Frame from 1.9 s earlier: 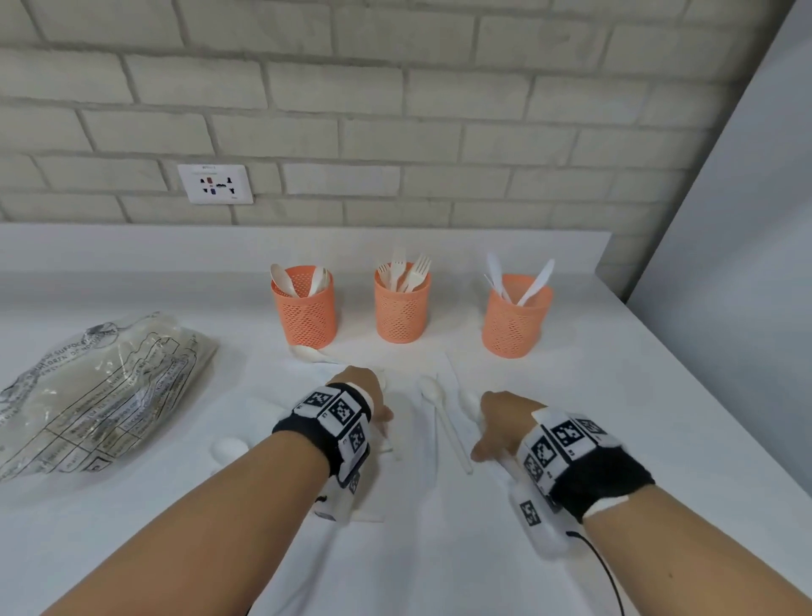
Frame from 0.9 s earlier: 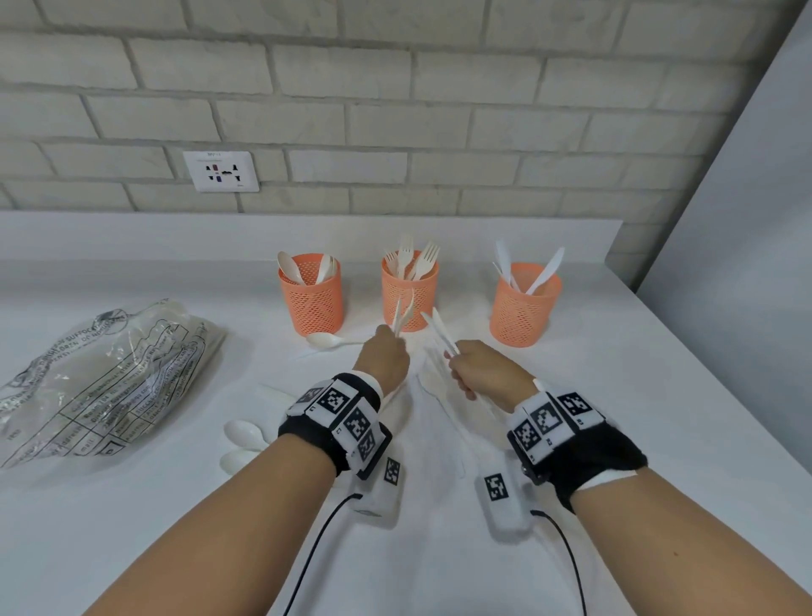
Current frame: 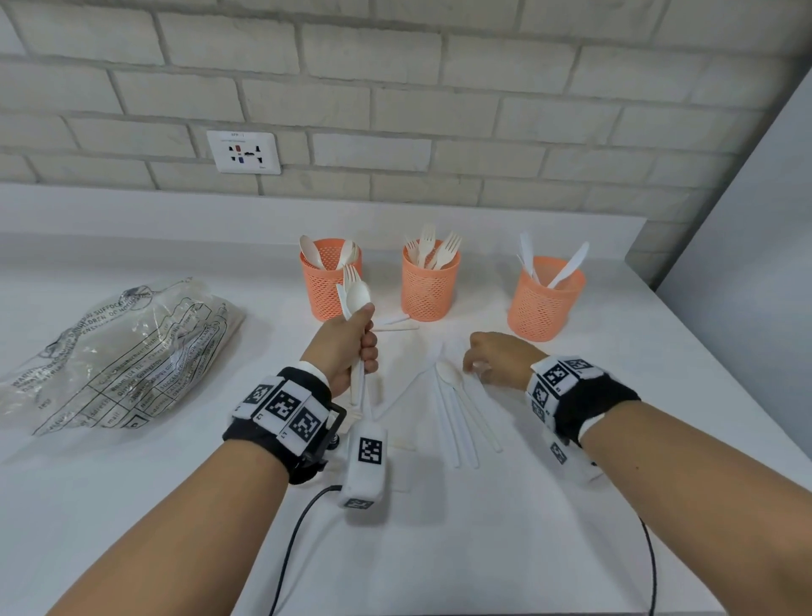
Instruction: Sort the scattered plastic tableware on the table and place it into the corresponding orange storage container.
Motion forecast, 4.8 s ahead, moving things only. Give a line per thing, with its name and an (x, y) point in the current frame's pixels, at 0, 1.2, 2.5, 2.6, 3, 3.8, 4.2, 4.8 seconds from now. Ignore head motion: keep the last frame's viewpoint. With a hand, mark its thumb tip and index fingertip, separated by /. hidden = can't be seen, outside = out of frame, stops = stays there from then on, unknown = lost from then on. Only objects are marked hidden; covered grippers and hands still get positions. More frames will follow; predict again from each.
small bunch of mixed plastic cutlery: (355, 328) (328, 333) (310, 291) (299, 289) (282, 289) (358, 293) (404, 293) (447, 304)
white plastic spoon: (391, 329) (391, 329) hidden hidden (329, 314) (363, 278) hidden hidden
bunch of white plastic knives: (457, 413) (399, 363) (316, 279) (303, 277) (288, 277) (357, 277) (402, 270) (515, 248)
left hand: (373, 307)/(368, 325) (355, 328)/(348, 333) (334, 300)/(341, 304) (324, 294)/(327, 296) (314, 286)/(308, 297) (394, 296)/(393, 295) (433, 302)/(440, 297) (469, 295)/(475, 305)
right hand: (482, 371)/(467, 370) (413, 394)/(418, 386) (302, 269)/(305, 303) (315, 246)/(314, 290) (378, 331)/(377, 328) (379, 312)/(362, 315) (417, 284)/(421, 275) (519, 236)/(510, 242)

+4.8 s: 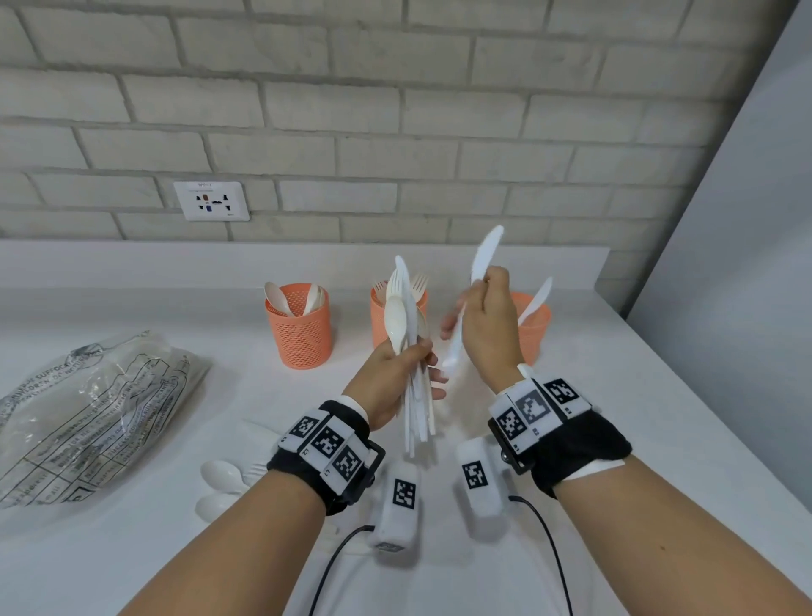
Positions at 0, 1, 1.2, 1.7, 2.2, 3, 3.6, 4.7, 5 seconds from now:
small bunch of mixed plastic cutlery: (409, 349) (425, 350) (410, 342) (420, 338) (405, 337) (397, 339) (402, 332) (413, 320) (407, 335)
bunch of white plastic knives: (472, 292) (465, 328) (468, 323) (525, 250) (500, 297) stops
left hand: (431, 339)/(438, 349) (451, 345)/(455, 345) (438, 340)/(438, 337) (448, 343)/(437, 313) (411, 310)/(430, 320) (415, 317)/(427, 318) (414, 320)/(424, 316) (428, 312)/(442, 316) (430, 328)/(441, 339)
right hand: (476, 279)/(468, 285) (450, 337)/(451, 340) (457, 318)/(460, 330) (518, 263)/(509, 262) (432, 306)/(427, 312) (424, 323)/(416, 332) (417, 359)/(425, 365) (495, 252)/(500, 233) (401, 279)/(400, 293)

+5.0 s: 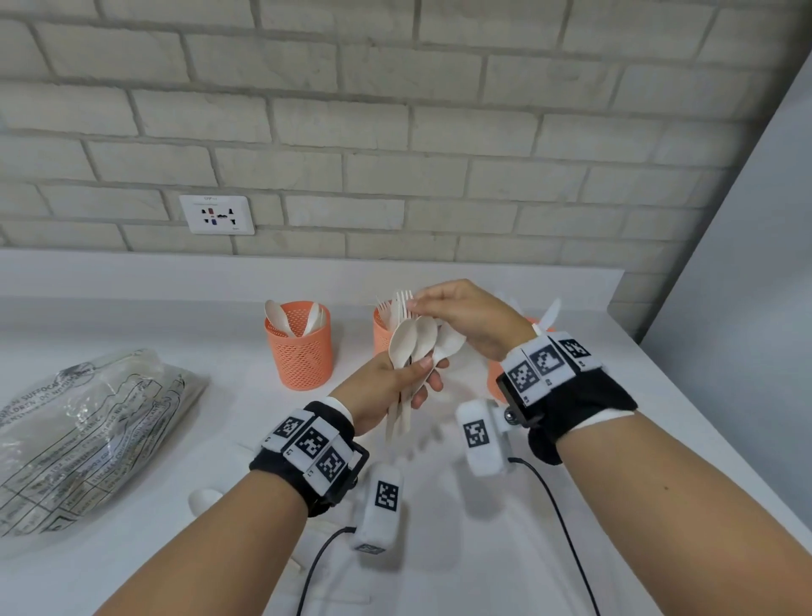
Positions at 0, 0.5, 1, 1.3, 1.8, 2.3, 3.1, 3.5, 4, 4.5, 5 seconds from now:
small bunch of mixed plastic cutlery: (410, 362) (326, 364) (288, 320) (287, 318) (302, 277) (283, 314) stops
white plastic fork: (403, 309) (423, 270) (384, 311) (384, 311) hidden hidden hidden hidden hidden hidden hidden
white plastic forks: hidden hidden hidden hidden hidden hidden (282, 464) (317, 400) (317, 425) (344, 487) (418, 267)
bunch of white plastic spoons: (206, 504) (206, 504) (206, 504) (206, 504) (206, 504) (206, 504) (252, 580) (237, 561) (257, 486) (260, 441) (313, 418)
left hand: (434, 356)/(445, 369) (343, 360)/(352, 364) (302, 308)/(322, 307) (296, 286)/(311, 302) (321, 345)/(261, 286) (318, 341)/(272, 296) (230, 612)/(242, 514) (233, 503)/(207, 541) (282, 480)/(261, 502) (275, 471)/(250, 445) (308, 437)/(307, 425)
right hand: (404, 304)/(403, 319) (443, 236)/(433, 243) (290, 339)/(287, 334) (279, 346)/(268, 330) (279, 296)/(289, 291) (281, 293)/(295, 266) (307, 475)/(308, 470) (322, 411)/(322, 393) (302, 438)/(310, 440) (321, 453)/(320, 457) (420, 248)/(406, 238)

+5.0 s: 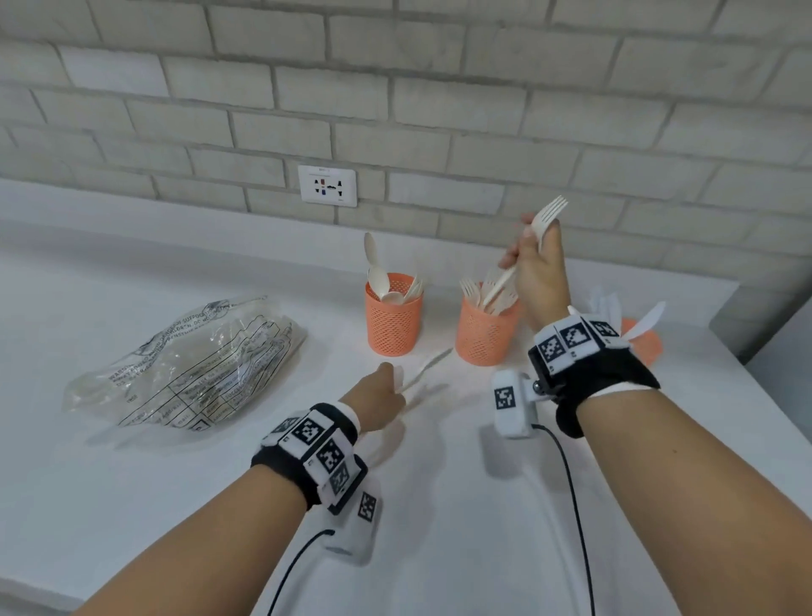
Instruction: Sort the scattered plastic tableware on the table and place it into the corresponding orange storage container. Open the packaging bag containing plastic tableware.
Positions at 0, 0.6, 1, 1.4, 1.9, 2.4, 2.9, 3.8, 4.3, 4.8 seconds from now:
clear printed plastic bag: (197, 366) (197, 366) (197, 366) (197, 366) (197, 366) (197, 366) (197, 366) (294, 400) (409, 405) (415, 409)
white plastic forks: (525, 250) (506, 259) hidden hidden hidden hidden hidden hidden hidden hidden
bunch of white plastic spoons: (412, 376) (403, 333) (412, 302) (466, 260) (411, 252) (422, 256) (397, 287) stops
left hand: (398, 394)/(396, 384) (413, 349)/(422, 319) (423, 319)/(429, 292) (438, 285)/(425, 253) (398, 247)/(376, 226) (387, 267)/(395, 258) (413, 300)/(374, 250) (265, 379)/(286, 388) (478, 306)/(474, 318) (449, 326)/(442, 335)
right hand: (529, 232)/(518, 220) (509, 242)/(502, 233) (435, 255)/(465, 233) (450, 255)/(443, 256) (391, 226)/(404, 213) (401, 236)/(420, 217) (405, 258)/(396, 255) (305, 379)/(315, 390) (473, 336)/(472, 330) (486, 295)/(486, 297)

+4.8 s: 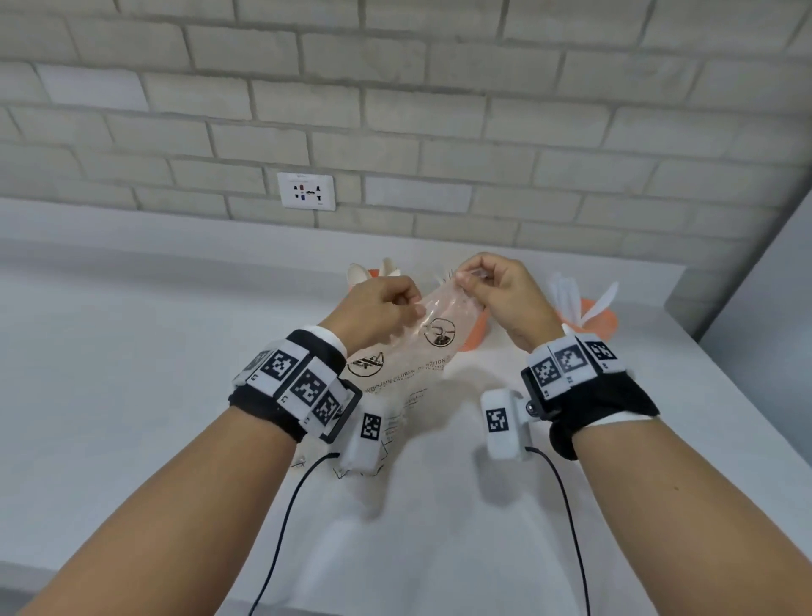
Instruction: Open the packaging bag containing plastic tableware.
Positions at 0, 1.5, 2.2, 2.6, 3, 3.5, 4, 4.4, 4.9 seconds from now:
clear printed plastic bag: (396, 381) (409, 398) (413, 395) (416, 400) (417, 441) (407, 399) (412, 407) (415, 398) (420, 394)
left hand: (423, 306)/(417, 314) (345, 289)/(365, 288) (356, 291)/(359, 305) (391, 331)/(369, 340) (367, 460)/(363, 458) (338, 357)/(346, 362) (355, 381)/(370, 378) (359, 365)/(374, 366) (376, 372)/(375, 359)
right hand: (454, 278)/(455, 278) (443, 333)/(430, 348) (472, 318)/(470, 339) (490, 302)/(452, 253) (464, 375)/(455, 387) (450, 402)/(442, 391) (486, 347)/(480, 354) (452, 399)/(454, 390) (472, 373)/(468, 370)

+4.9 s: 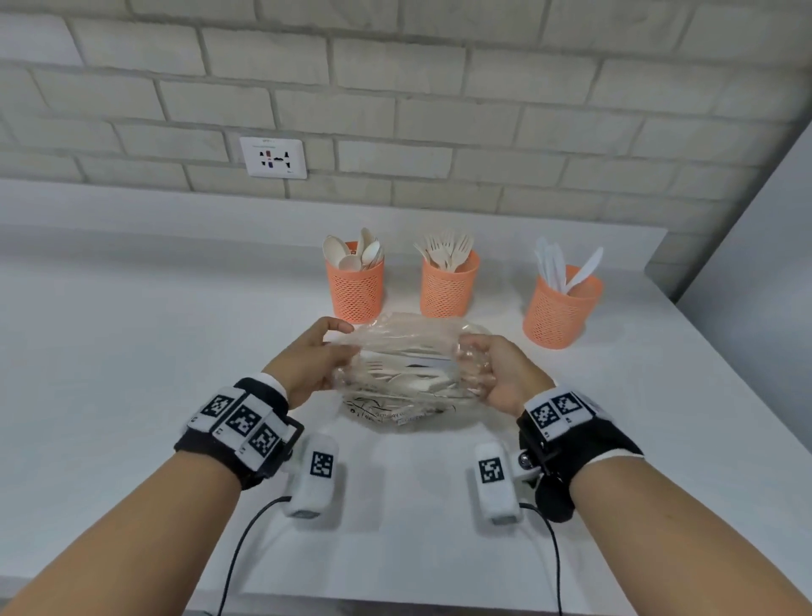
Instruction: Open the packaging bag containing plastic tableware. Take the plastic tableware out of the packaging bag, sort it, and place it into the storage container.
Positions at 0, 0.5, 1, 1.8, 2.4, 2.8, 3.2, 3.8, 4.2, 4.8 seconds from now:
clear printed plastic bag: (406, 371) (401, 381) (397, 371) (391, 373) (398, 369) (419, 376) (419, 385) (471, 379) stops
large bundle of plastic cutlery: (406, 375) (406, 375) (392, 371) (391, 359) (410, 299) (475, 267) (530, 247) (460, 280) stops
few white plastic knives: hidden hidden hidden hidden hidden hidden hidden hidden (475, 252) (497, 265)
left hand: (359, 350)/(357, 336) (362, 351)/(374, 330) (357, 384)/(365, 318) (346, 405)/(369, 330) (348, 384)/(364, 334) (422, 400)/(408, 307) (435, 379)/(413, 330) (486, 317)/(493, 274) (475, 292)/(484, 274) (486, 292)/(488, 274)
right hand: (458, 347)/(455, 344) (418, 363)/(401, 357) (414, 404)/(396, 350) (411, 387)/(399, 350) (399, 344)/(395, 308) (443, 272)/(445, 263) (490, 247)/(496, 227) (432, 255)/(425, 249) (462, 261)/(458, 271) (487, 264)/(485, 276)

